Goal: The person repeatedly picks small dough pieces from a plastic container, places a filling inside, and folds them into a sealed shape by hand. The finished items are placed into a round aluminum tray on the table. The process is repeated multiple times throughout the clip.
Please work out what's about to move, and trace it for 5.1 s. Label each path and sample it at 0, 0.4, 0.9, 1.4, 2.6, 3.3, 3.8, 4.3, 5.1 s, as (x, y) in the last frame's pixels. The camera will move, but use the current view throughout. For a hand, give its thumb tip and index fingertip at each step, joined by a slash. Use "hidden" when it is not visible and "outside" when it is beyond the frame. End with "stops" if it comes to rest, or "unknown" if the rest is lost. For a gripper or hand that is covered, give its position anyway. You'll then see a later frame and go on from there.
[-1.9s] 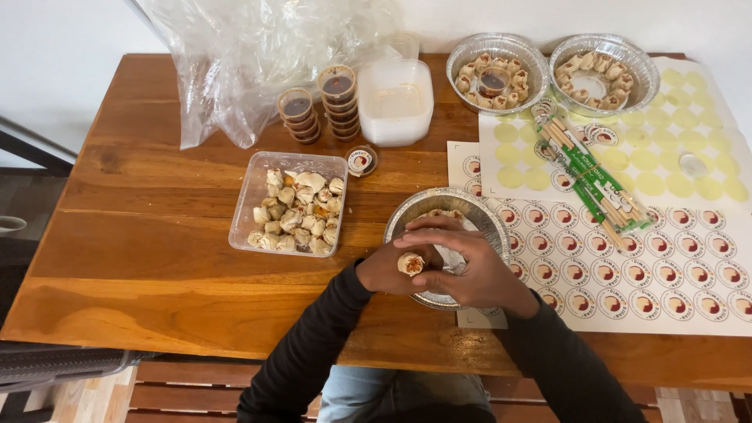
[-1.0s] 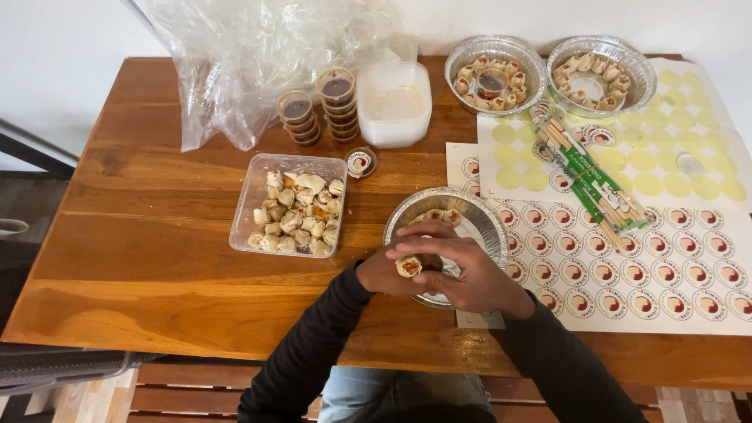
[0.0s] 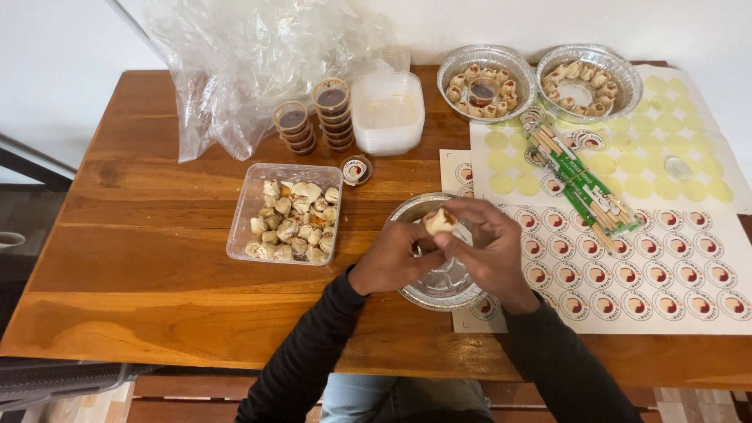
small folded dumpling: (439, 222) (443, 217) (436, 212) (438, 214) (435, 216) (447, 155) (449, 135) (454, 130) (451, 137)
left hand: (445, 260)/(444, 252) (424, 205)/(435, 201) (425, 215)/(423, 199) (428, 217)/(429, 202) (435, 222)/(431, 201) (446, 149)/(444, 139) (445, 124)/(451, 117) (444, 123)/(453, 122) (436, 124)/(451, 127)
right hand: (435, 243)/(442, 204) (441, 228)/(453, 191) (437, 228)/(444, 190) (440, 221)/(443, 204) (438, 218)/(435, 210) (445, 159)/(442, 142) (460, 141)/(447, 117) (457, 137)/(453, 110) (451, 138)/(448, 122)

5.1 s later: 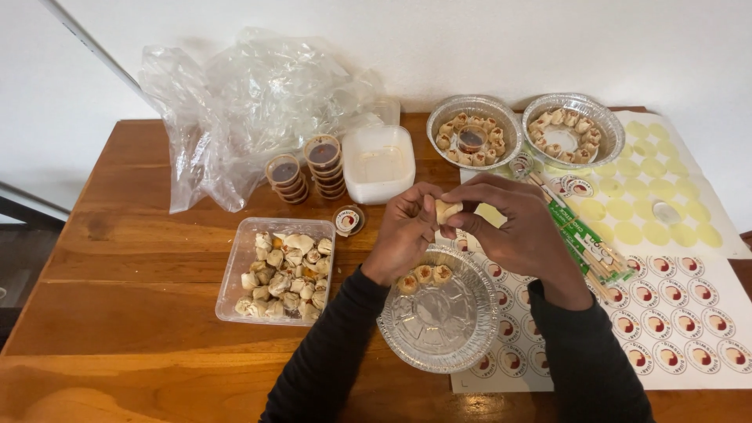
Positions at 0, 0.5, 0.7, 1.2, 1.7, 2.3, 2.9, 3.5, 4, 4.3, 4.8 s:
small folded dumpling: (448, 210) (449, 213) (454, 208) (440, 201) (459, 203) (459, 200) (456, 207) (454, 213) (452, 215) (449, 216) (447, 211)
left hand: (432, 195)/(447, 194) (429, 196)/(446, 199) (426, 195)/(448, 197) (429, 197)/(447, 192) (441, 210)/(454, 204) (449, 215)/(442, 207) (458, 226)/(448, 199) (448, 216)/(446, 202) (440, 213)/(448, 204) (431, 205)/(454, 204) (433, 188)/(506, 205)
right hand: (448, 217)/(445, 201) (450, 221)/(446, 202) (454, 221)/(453, 193) (455, 228)/(452, 185) (463, 214)/(463, 191) (462, 206)/(467, 184) (460, 214)/(460, 191) (460, 219)/(457, 197) (457, 224)/(455, 201) stops

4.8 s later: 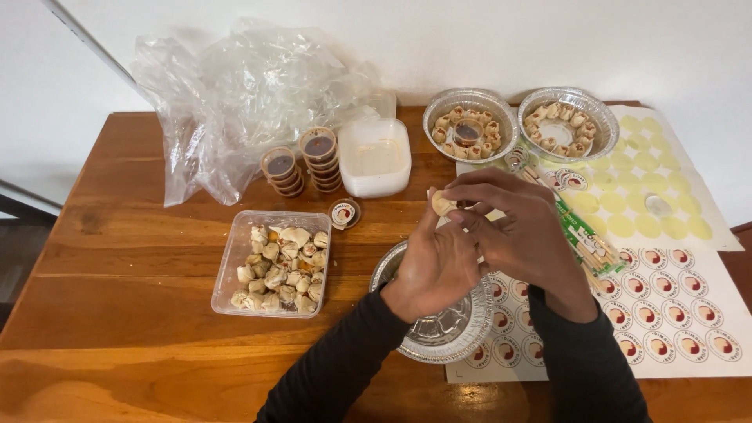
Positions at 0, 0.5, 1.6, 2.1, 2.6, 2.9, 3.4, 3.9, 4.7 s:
small folded dumpling: (443, 204) (421, 243) (431, 245) (430, 251) (431, 251) stops
left hand: (429, 182)/(501, 199) (378, 191)/(450, 182) (383, 191)/(457, 182) (384, 190)/(461, 185) (387, 189)/(461, 184) (386, 189)/(461, 185) (390, 188)/(461, 189) stops
right hand: (448, 214)/(446, 197) (421, 246)/(409, 233) (435, 261)/(410, 240) (435, 256)/(417, 248) (431, 260)/(415, 256) (427, 258)/(415, 251) (433, 262)/(409, 252) (436, 265)/(419, 247) (438, 263)/(419, 250)

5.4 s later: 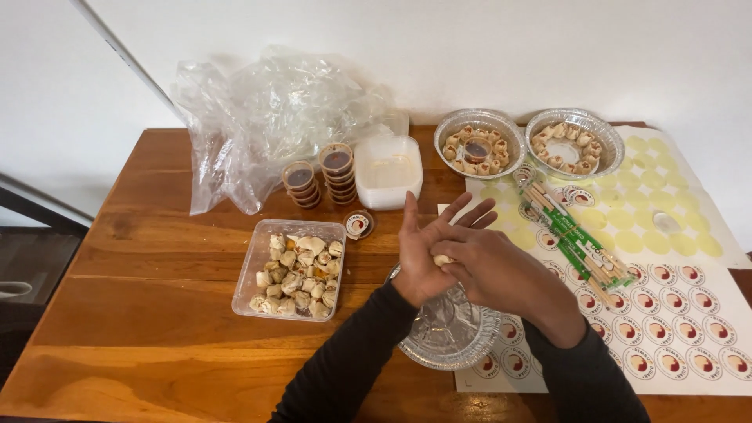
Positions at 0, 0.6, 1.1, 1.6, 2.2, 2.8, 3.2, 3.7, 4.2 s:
right hand: (443, 273)/(428, 260) (439, 267)/(426, 250) (445, 267)/(429, 253) (442, 270)/(429, 256) (451, 268)/(429, 248) stops

